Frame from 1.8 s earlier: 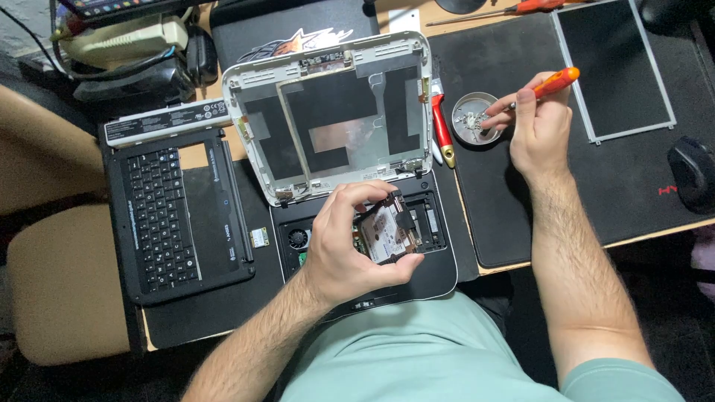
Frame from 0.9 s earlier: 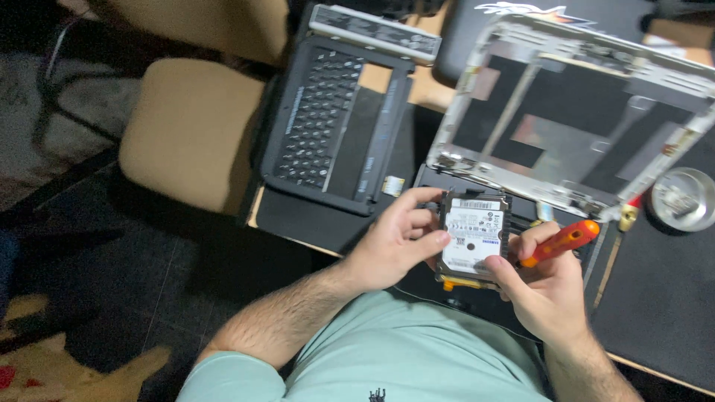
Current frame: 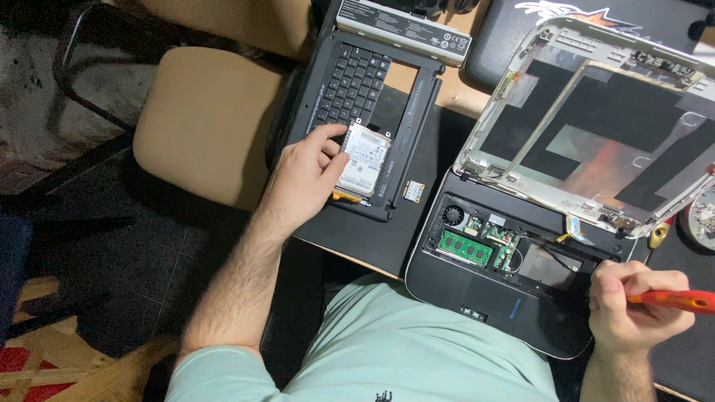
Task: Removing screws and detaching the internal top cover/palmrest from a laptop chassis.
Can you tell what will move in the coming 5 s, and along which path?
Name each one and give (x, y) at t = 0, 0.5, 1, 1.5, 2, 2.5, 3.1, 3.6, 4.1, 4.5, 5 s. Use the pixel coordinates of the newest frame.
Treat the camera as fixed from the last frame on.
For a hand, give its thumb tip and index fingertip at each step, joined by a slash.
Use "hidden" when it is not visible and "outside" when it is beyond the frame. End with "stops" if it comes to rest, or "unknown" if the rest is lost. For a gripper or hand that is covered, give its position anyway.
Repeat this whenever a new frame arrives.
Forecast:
orange and red screwdriver: (654, 298) (655, 299) (644, 298) (643, 300) (638, 298) (641, 298) (589, 275) (522, 267) (542, 266) (564, 263) (583, 262)
small wireless card: (413, 191) (413, 191) (413, 191) (397, 177) hidden hidden (370, 166) stops
green RAM module: (465, 248) (465, 248) (465, 248) (465, 248) (465, 248) (465, 248) (465, 248) (465, 248) (473, 248) (481, 252) (429, 183)
left hand: (343, 156)/(346, 132) (403, 217)/(381, 162) (409, 212)/(402, 171) (404, 193)/(394, 164) (371, 181)/(373, 157) (370, 176)/(372, 159) (447, 240)/(455, 226) (440, 231)/(458, 216) (452, 234)/(460, 237) (479, 246)/(473, 242) (412, 181)/(416, 179)
right hand: (610, 272)/(634, 293) (607, 274)/(632, 293) (600, 272)/(622, 293) (594, 274)/(616, 293) (594, 272)/(615, 291) (592, 273)/(614, 288) (556, 271)/(560, 259) (505, 269)/(520, 255) (522, 263)/(538, 255) (554, 264)/(575, 257) (575, 259)/(596, 250)

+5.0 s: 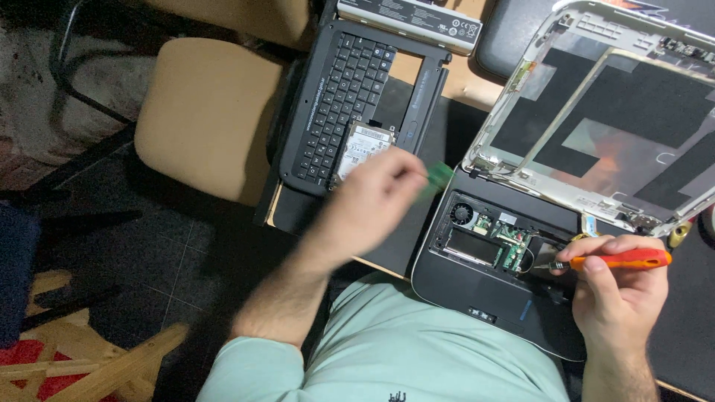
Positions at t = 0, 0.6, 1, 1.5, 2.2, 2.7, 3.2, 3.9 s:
orange and red screwdriver: (598, 262) (592, 258) (590, 259) (643, 306) outside (683, 335) (688, 329) (584, 242)
green RAM module: (436, 180) (358, 157) (355, 157) (350, 154) stops
black palmrest cover: (497, 283) (497, 283) (497, 283) (497, 283) (497, 283) (494, 269) (498, 251) (510, 257)
open white laptop chassis: (559, 201) (559, 201) (559, 201) (559, 201) (559, 201) (553, 185) (560, 164) (559, 165)
left hand: (418, 179)/(422, 177) (344, 153)/(343, 147) (349, 164)/(354, 143) (435, 224)/(429, 207) (489, 221)/(479, 169) (473, 238)/(481, 202) (494, 250)/(495, 215) (522, 268)/(527, 228)
right hand: (590, 259)/(612, 249) (583, 255)/(604, 247) (581, 256)/(600, 247) (632, 310)/(648, 288) outside/(700, 307) (627, 316)/(656, 332) (693, 317)/(648, 319) (557, 239)/(564, 226)

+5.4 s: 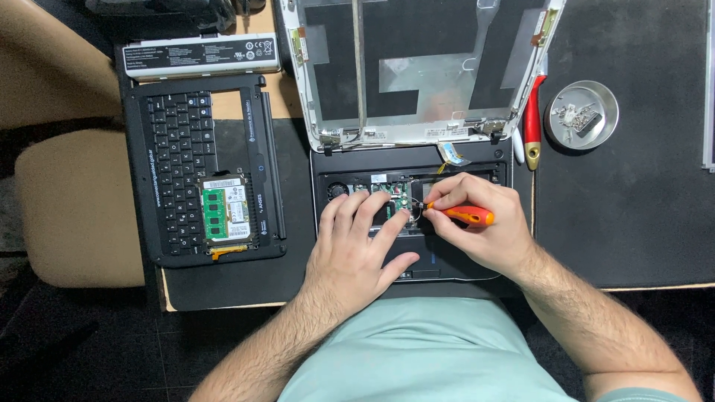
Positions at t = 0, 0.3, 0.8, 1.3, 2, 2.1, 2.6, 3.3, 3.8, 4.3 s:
orange and red screwdriver: (452, 211) (452, 215) (448, 217) (451, 217) (450, 217) (450, 218) (448, 215) (449, 220) (465, 227) (562, 209)
left hand: (413, 254)/(405, 213) (413, 254)/(405, 212) (414, 253)/(405, 213) (414, 253)/(404, 212) (409, 251)/(398, 219) (410, 251)/(398, 219) (409, 253)/(398, 225) (391, 224)/(395, 213) (403, 209)/(401, 207) (380, 254)/(374, 237)
right hand: (431, 216)/(435, 206) (429, 218)/(433, 211) (424, 219)/(427, 212) (428, 219)/(432, 212) (426, 221)/(430, 211) (425, 222)/(428, 213) (427, 225)/(431, 213) (429, 230)/(430, 219) (443, 234)/(447, 223) (551, 201)/(569, 186)

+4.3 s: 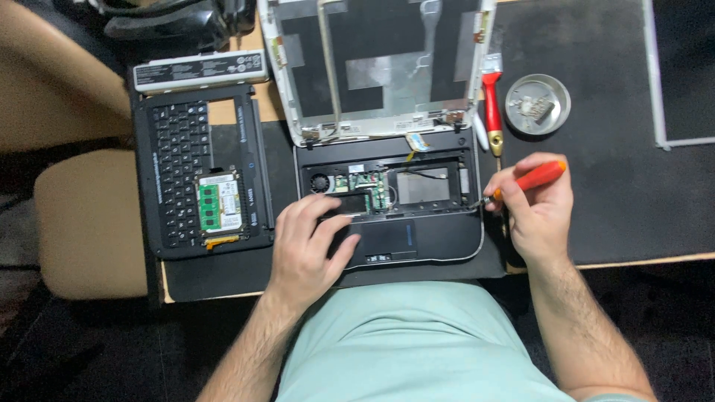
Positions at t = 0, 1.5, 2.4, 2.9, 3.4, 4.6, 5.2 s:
orange and red screwdriver: (518, 185) (511, 277) (507, 291) (413, 291) (364, 293) (340, 306) (352, 314)
left hand: (356, 236)/(349, 219) (333, 240)/(311, 219) (333, 240)/(312, 218) (328, 265)/(306, 220) (332, 272)/(303, 220) (326, 269)/(299, 226) (326, 271)/(293, 227)
right hand: (507, 179)/(523, 164) (498, 282)/(483, 275) (489, 284)/(479, 283) (393, 292)/(397, 289) (351, 296)/(349, 290) (342, 291)/(341, 297) (340, 307)/(341, 311)

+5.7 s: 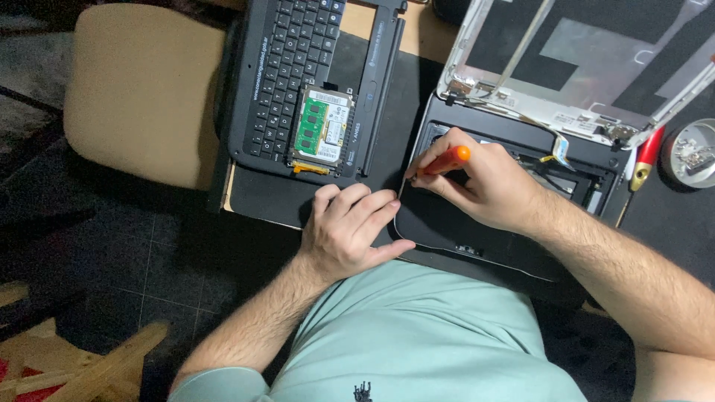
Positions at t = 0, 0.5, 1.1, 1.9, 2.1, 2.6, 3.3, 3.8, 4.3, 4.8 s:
orange and red screwdriver: (437, 165) (424, 179) (386, 143) (547, 249) (542, 246) (535, 243) (532, 242) (530, 237) (483, 125) (432, 107)
left hand: (417, 243)/(398, 204) (421, 243)/(395, 195) (419, 248)/(398, 192) (425, 250)/(397, 197) (424, 251)/(397, 196) (424, 252)/(396, 195) (429, 252)/(397, 194) (427, 253)/(396, 194) stops
right hand: (422, 183)/(421, 163) (417, 194)/(412, 175) (384, 157)/(383, 139) (523, 272)/(561, 249) (528, 264)/(557, 244) (523, 261)/(552, 238) (515, 264)/(548, 235) (513, 270)/(545, 233) (471, 142)/(456, 130) (426, 122)/(423, 100)

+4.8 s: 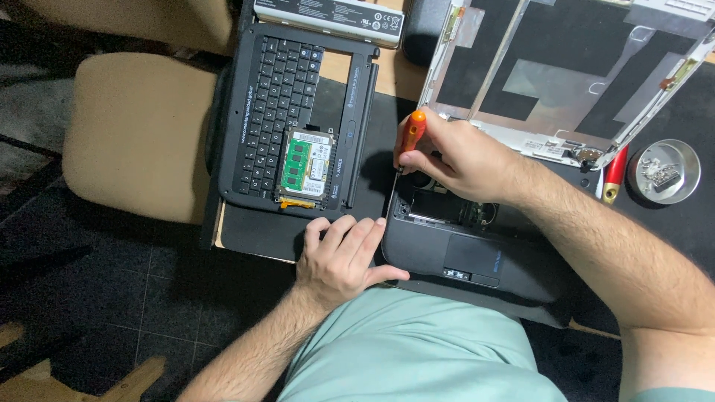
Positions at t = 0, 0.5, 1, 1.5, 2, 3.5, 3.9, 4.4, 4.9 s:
orange and red screwdriver: (408, 143) (400, 159) (454, 142) (530, 273) (550, 279) (649, 316) (646, 321) (511, 210) (404, 91)
black palmrest cover: (465, 240) (465, 240) (465, 240) (460, 237) (467, 245) (474, 258) (469, 257) (334, 135) (293, 38)
left hand: (411, 277)/(383, 222) (410, 276)/(382, 223) (413, 280)/(385, 224) (417, 279)/(384, 230) (397, 265)/(384, 253) (405, 261)/(391, 270) (410, 278)/(414, 250) (244, 157)/(247, 148) (223, 56)/(211, 34)
right hand: (403, 157)/(400, 137) (399, 172)/(397, 157) (439, 155)/(441, 151) (505, 290)/(534, 265) (519, 311)/(546, 278) (588, 297)/(638, 313) (585, 302)/(636, 320) (445, 214)/(495, 209) (381, 102)/(404, 44)

